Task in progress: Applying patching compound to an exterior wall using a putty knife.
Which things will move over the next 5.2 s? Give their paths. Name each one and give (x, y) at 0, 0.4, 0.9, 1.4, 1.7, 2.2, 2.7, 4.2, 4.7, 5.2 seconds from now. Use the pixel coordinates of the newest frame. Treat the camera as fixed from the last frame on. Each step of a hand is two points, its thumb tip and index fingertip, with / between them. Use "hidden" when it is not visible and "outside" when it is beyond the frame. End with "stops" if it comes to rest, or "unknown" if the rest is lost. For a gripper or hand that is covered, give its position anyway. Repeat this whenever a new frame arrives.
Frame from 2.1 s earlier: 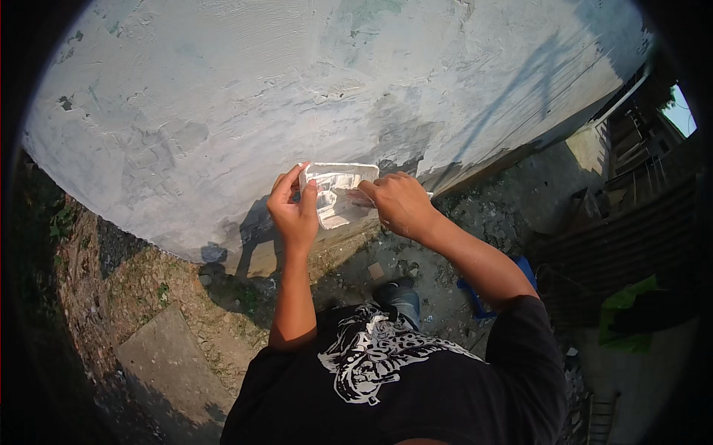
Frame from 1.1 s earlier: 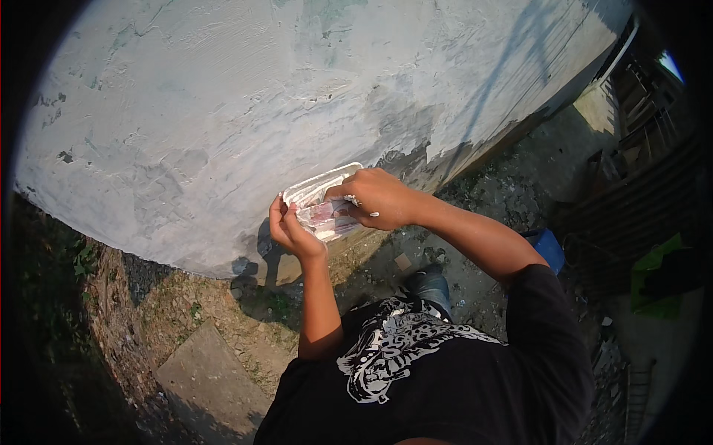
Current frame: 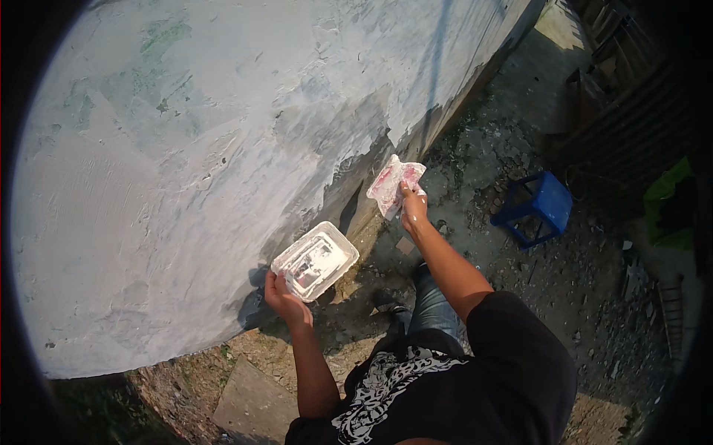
clear plastic tub of white compound: (315, 261) (309, 276) (317, 262) (292, 282) (289, 295) (269, 326) (266, 336) (284, 297) (302, 286) (310, 297)
pink putty scraper: (394, 185) (375, 162) (374, 186) (343, 198) (357, 200) (322, 238) (310, 215) (350, 240) (329, 278) (319, 284)
left hand: (278, 274)/(281, 267) (275, 283)/(278, 275) (277, 275)/(281, 264) (257, 297)/(261, 284) (251, 310)/(255, 299) (237, 347)/(240, 334) (238, 358)/(240, 343) (241, 313)/(235, 296) (264, 287)/(256, 272) (282, 291)/(265, 271)
right hand: (400, 180)/(399, 175) (371, 172)/(376, 165) (369, 199)/(368, 190) (338, 216)/(344, 203) (342, 214)/(350, 200) (323, 252)/(325, 241) (306, 233)/(308, 224) (377, 246)/(361, 226) (362, 270)/(339, 268) (356, 281)/(327, 273)

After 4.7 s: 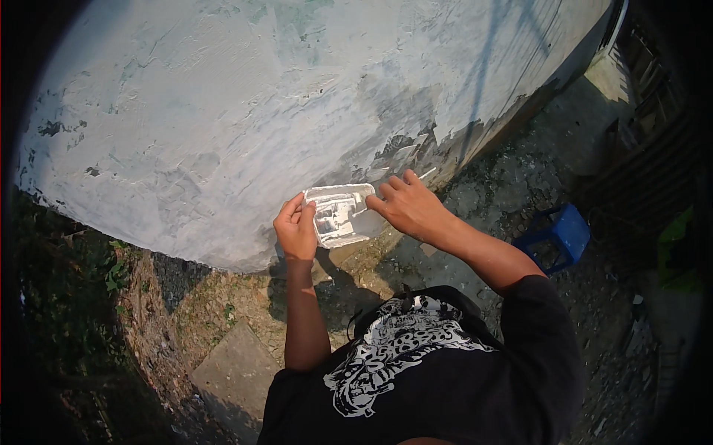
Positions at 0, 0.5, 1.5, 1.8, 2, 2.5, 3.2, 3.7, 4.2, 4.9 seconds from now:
clear plastic tub of white compound: (340, 215) (347, 215) (327, 225) (329, 222) (326, 209) (346, 214) (349, 235) (351, 230) (350, 244) (316, 262)
pink putty scraper: (367, 205) (358, 207) (358, 233) (357, 235) (363, 228) (420, 194) (402, 159) (402, 151) (433, 143) (391, 172)
left hand: (309, 204)/(304, 194) (326, 204)/(318, 184) (309, 214)/(302, 202) (311, 217)/(304, 204) (307, 216)/(300, 204) (315, 214)/(313, 206) (321, 235)/(324, 229) (320, 233)/(323, 231) (325, 243)/(327, 238) (284, 265)/(288, 259)
right hand: (395, 204)/(377, 197) (388, 211)/(367, 197) (371, 231)/(347, 211) (372, 232)/(347, 212) (373, 217)/(356, 192) (424, 193)/(423, 188) (406, 171)/(405, 165) (395, 167)/(404, 153) (437, 152)/(440, 145) (390, 190)/(393, 173)

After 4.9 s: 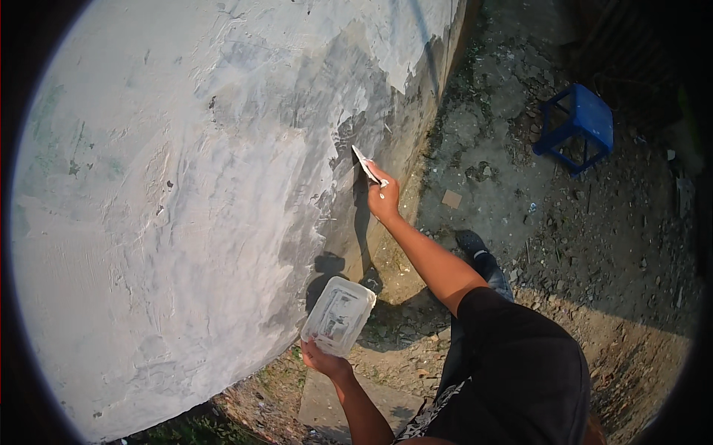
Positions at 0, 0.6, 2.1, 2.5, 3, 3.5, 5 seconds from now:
clear plastic tub of white compound: (339, 316) (345, 326) (335, 308) (339, 305) (320, 306) (310, 308) (324, 279)
pink putty scraper: (364, 165) (337, 157) (363, 164) (371, 115) (359, 113) (397, 92) (415, 72)
left hand: (308, 341)/(309, 329) (315, 348)/(317, 336) (307, 334)/(310, 324) (308, 331)/(309, 316) (292, 341)/(294, 329) (290, 354)/(286, 340) (294, 320)/(294, 307)
right hand: (374, 187)/(366, 165) (342, 186)/(338, 160) (381, 174)/(371, 163) (378, 136)/(373, 118) (363, 145)/(356, 120) (398, 116)/(385, 100) (406, 80)/(403, 78)

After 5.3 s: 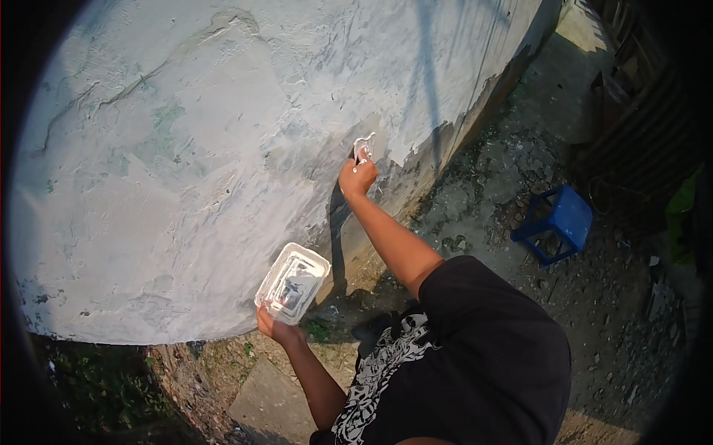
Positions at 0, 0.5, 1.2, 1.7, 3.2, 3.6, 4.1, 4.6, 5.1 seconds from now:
clear plastic tub of white compound: (293, 284) (307, 276) (295, 283) (287, 303) (275, 307) (276, 320) (286, 303) (318, 298) (315, 296)
pink putty scraper: (363, 148) (415, 139) (394, 168) (334, 205) (293, 218) (363, 167) (354, 207) (413, 171) (356, 209)
left hand: (262, 303)/(264, 293) (271, 294)/(275, 284) (262, 304)/(266, 294) (258, 325)/(261, 317) (248, 334)/(250, 324) (251, 344)/(253, 333) (256, 331)/(258, 321) (285, 313)/(290, 304) (283, 308)/(288, 298)
right hand: (358, 160)/(366, 149) (411, 147)/(412, 140) (394, 178)/(392, 173) (353, 203)/(349, 197) (316, 219)/(302, 205) (368, 184)/(367, 168) (357, 220)/(353, 213) (411, 177)/(415, 171) (360, 216)/(359, 207)

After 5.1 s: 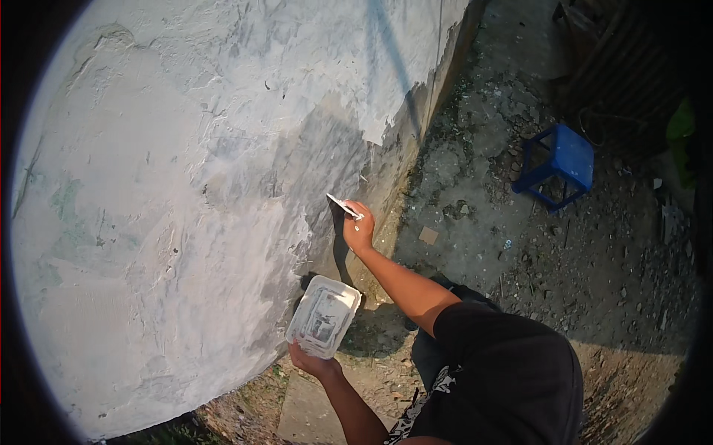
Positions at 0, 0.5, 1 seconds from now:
clear plastic tub of white compound: (323, 317) (310, 333) (302, 342)
pink putty scraper: (343, 206) (352, 212) (314, 276)
left hand: (293, 341)/(295, 328) (281, 360)/(283, 344) (273, 360)/(275, 349)
right hand: (349, 213)/(346, 203) (349, 229)/(346, 222) (329, 279)/(324, 268)

